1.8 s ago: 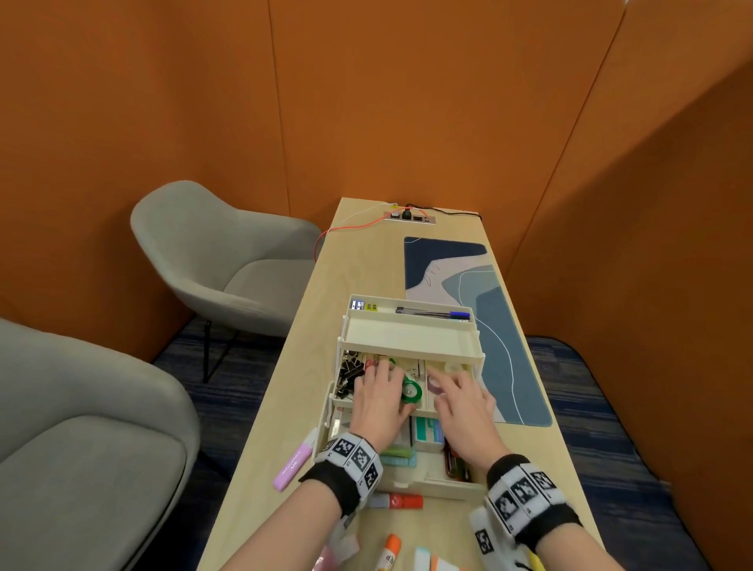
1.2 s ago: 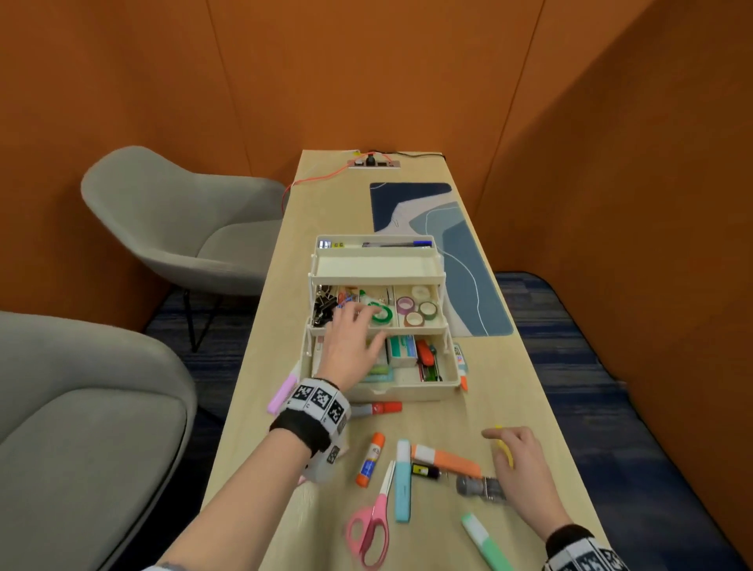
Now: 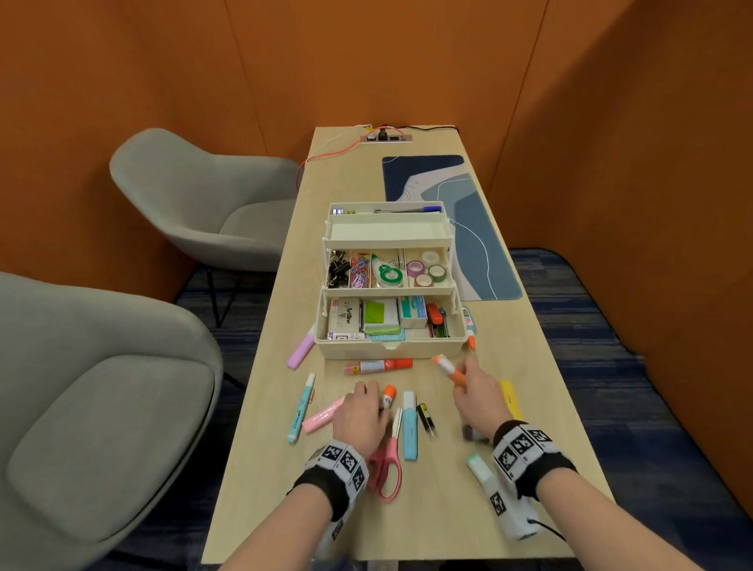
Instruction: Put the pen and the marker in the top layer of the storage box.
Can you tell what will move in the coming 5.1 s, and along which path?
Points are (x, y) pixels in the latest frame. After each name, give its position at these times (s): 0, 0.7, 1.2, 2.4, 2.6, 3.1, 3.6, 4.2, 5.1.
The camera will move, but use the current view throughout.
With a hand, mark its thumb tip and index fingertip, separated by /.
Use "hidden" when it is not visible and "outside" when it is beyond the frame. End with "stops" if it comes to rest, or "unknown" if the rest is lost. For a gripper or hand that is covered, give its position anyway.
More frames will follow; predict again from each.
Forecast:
slim teal pen: (301, 409) (305, 394) hidden (398, 205) stops
purple highlighter: (302, 348) (302, 348) hidden hidden (308, 338) (360, 222) (369, 239) (365, 237) (359, 234)
orange highlighter: (451, 371) (410, 407) hidden hidden (442, 385) (452, 229) (431, 228) (424, 214) (405, 233)
light blue highlighter: (409, 426) (417, 428) hidden hidden (424, 381) (427, 229) (412, 234) stops
left hand: (389, 403)/(378, 394) (307, 407)/(293, 406) unknown
right hand: (460, 382)/(456, 376) (402, 415)/(411, 425) unknown

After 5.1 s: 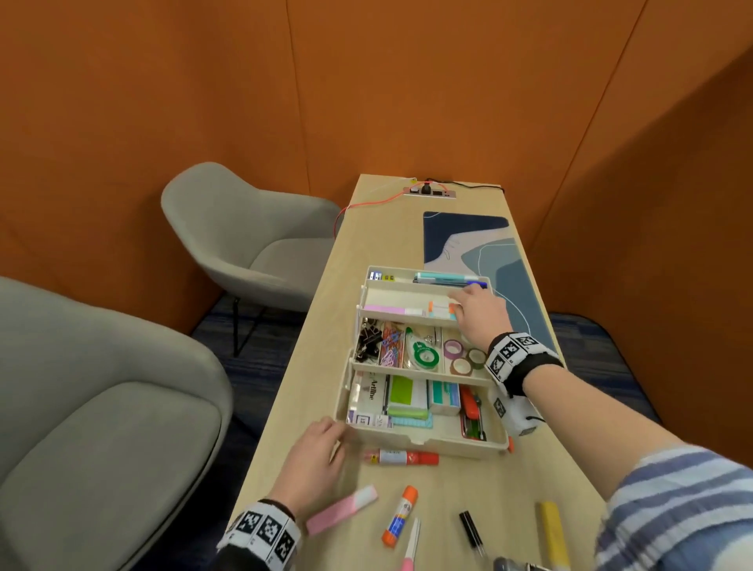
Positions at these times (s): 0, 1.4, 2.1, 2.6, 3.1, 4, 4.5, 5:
pink highlighter: (342, 510) (326, 458) (402, 288) (404, 300) (396, 301) stops
yellow highlighter: (553, 536) (501, 560) (495, 318) (487, 294) (480, 282) (442, 276) (410, 292) (393, 273)
green highlighter: hidden outside (484, 327) (471, 303) (461, 292) (454, 296) stops
left hand: (352, 441)/(358, 428) (331, 458)/(330, 446) (396, 297)/(397, 277) (407, 302)/(399, 294) (393, 288)/(402, 294) (389, 283)/(397, 277) (400, 271)/(404, 249) (381, 268)/(383, 264)
right hand: (457, 305)/(449, 299) outside (472, 330)/(475, 321) (462, 303)/(465, 304) (479, 294)/(469, 283) (438, 281)/(437, 279) (400, 280)/(395, 277) (458, 286)/(450, 282)

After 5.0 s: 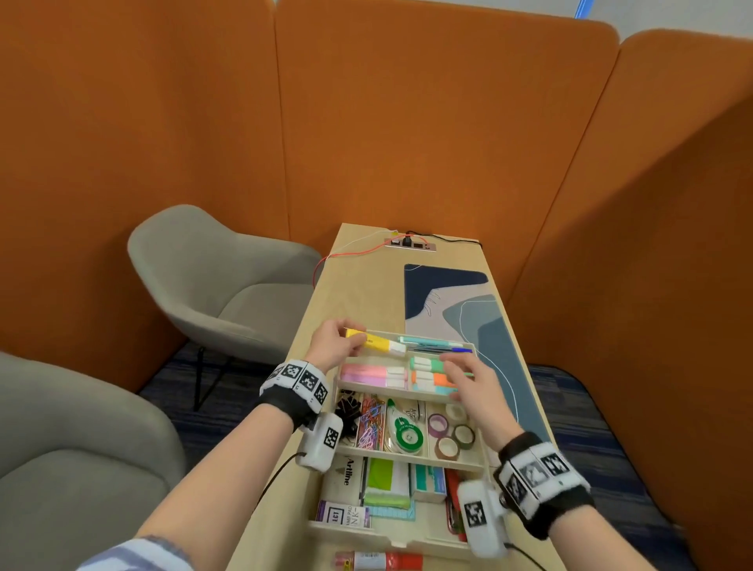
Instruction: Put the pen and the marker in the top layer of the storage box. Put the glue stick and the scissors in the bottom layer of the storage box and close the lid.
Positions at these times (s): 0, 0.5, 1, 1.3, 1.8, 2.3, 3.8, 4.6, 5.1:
yellow highlighter: (375, 341) (388, 360) (376, 355) stops
orange-capped glue stick: outside outside outside outside outside outside outside (423, 504) (424, 511)
red-capped glue tube: (379, 562) (379, 562) (379, 562) (379, 562) (379, 562) (388, 569) (250, 567) (433, 530) (438, 516)
small black and yellow tube: outside outside outside outside outside outside hidden (503, 564) (486, 556)
grey date stamp: hidden hidden outside outside outside outside (328, 495) stops
left hand: (362, 336)/(364, 331) (367, 356)/(371, 350) (362, 566)/(377, 550) outside outside outside outside (401, 520)/(413, 497) (397, 512)/(414, 485)
right hand: (446, 362)/(436, 356) (512, 510)/(494, 504) outside outside outside outside (334, 488)/(332, 488) outside/(495, 538) (474, 568)/(473, 538)

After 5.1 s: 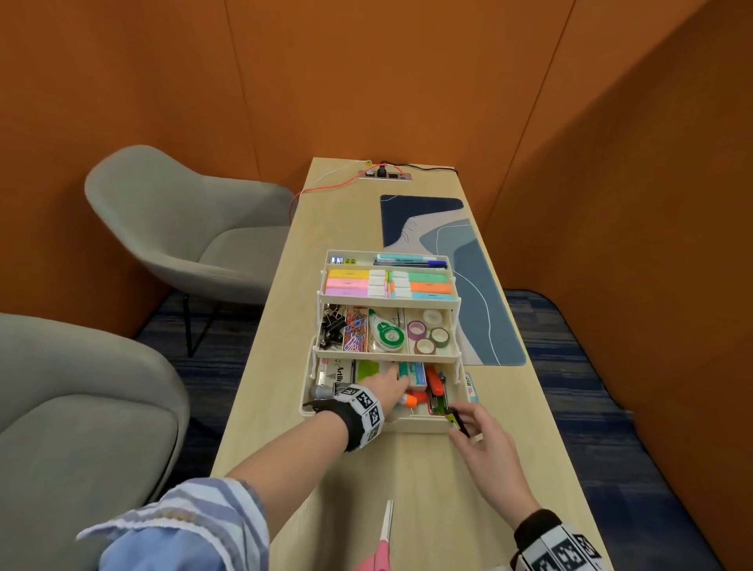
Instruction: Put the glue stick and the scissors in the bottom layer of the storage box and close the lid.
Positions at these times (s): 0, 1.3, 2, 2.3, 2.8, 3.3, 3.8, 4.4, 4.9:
orange-capped glue stick: (407, 400) (380, 406) (378, 410) stops
pink scissors: (381, 547) (381, 547) (376, 559) (375, 550) (399, 382) (397, 404) stops
small black and yellow tube: (459, 423) (384, 415) hidden hidden hidden hidden hidden hidden hidden
light blue bottle with orange cap: (472, 387) (472, 387) (472, 387) (472, 387) (471, 387) (471, 386) (471, 385) (500, 411) (355, 379)
left hand: (384, 403)/(397, 382) (377, 406)/(379, 392) (391, 402)/(390, 399) (398, 411)/(396, 395) (350, 376)/(359, 373) (387, 399)/(391, 386) (342, 423)/(350, 418) (257, 455)/(277, 441) (301, 511)/(302, 480)
right hand: (449, 431)/(448, 409) (393, 408)/(384, 408) outside/(373, 560) (396, 559)/(414, 556) (414, 389)/(417, 387) (431, 389)/(422, 388) (467, 412)/(462, 386) (518, 416)/(503, 406) (370, 382)/(369, 383)

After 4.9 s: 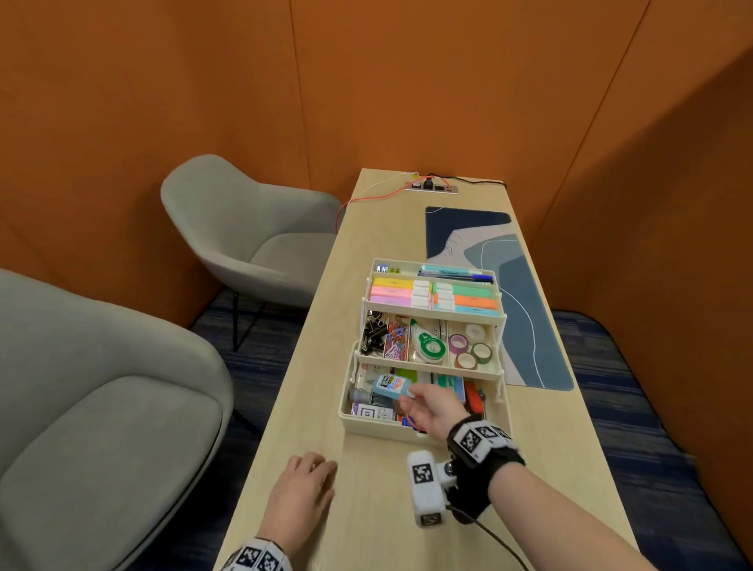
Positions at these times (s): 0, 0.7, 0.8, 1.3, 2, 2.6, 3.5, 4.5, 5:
white tiered storage box with clear lid: (428, 351) (428, 351) (428, 351) (428, 351) (428, 351) (429, 371) (432, 428) (436, 453) (435, 480)
light blue bottle with orange cap: (393, 387) (375, 375) (375, 375) (375, 375) (375, 375) (375, 375) (375, 375) hidden hidden
left hand: (334, 512)/(337, 482) (307, 541)/(329, 487) (306, 539)/(332, 485) (327, 469)/(344, 446) (387, 337)/(393, 331) (338, 399)/(346, 404) (346, 345)/(359, 382) (329, 376)/(351, 383) (321, 434)/(350, 439)
right hand: (409, 392)/(408, 393) (412, 393)/(406, 387) (432, 417)/(419, 409) (525, 506)/(508, 493) (535, 470)/(516, 460) (527, 425)/(506, 429) (530, 376)/(507, 401) (577, 410)/(539, 416) (569, 488)/(533, 478)

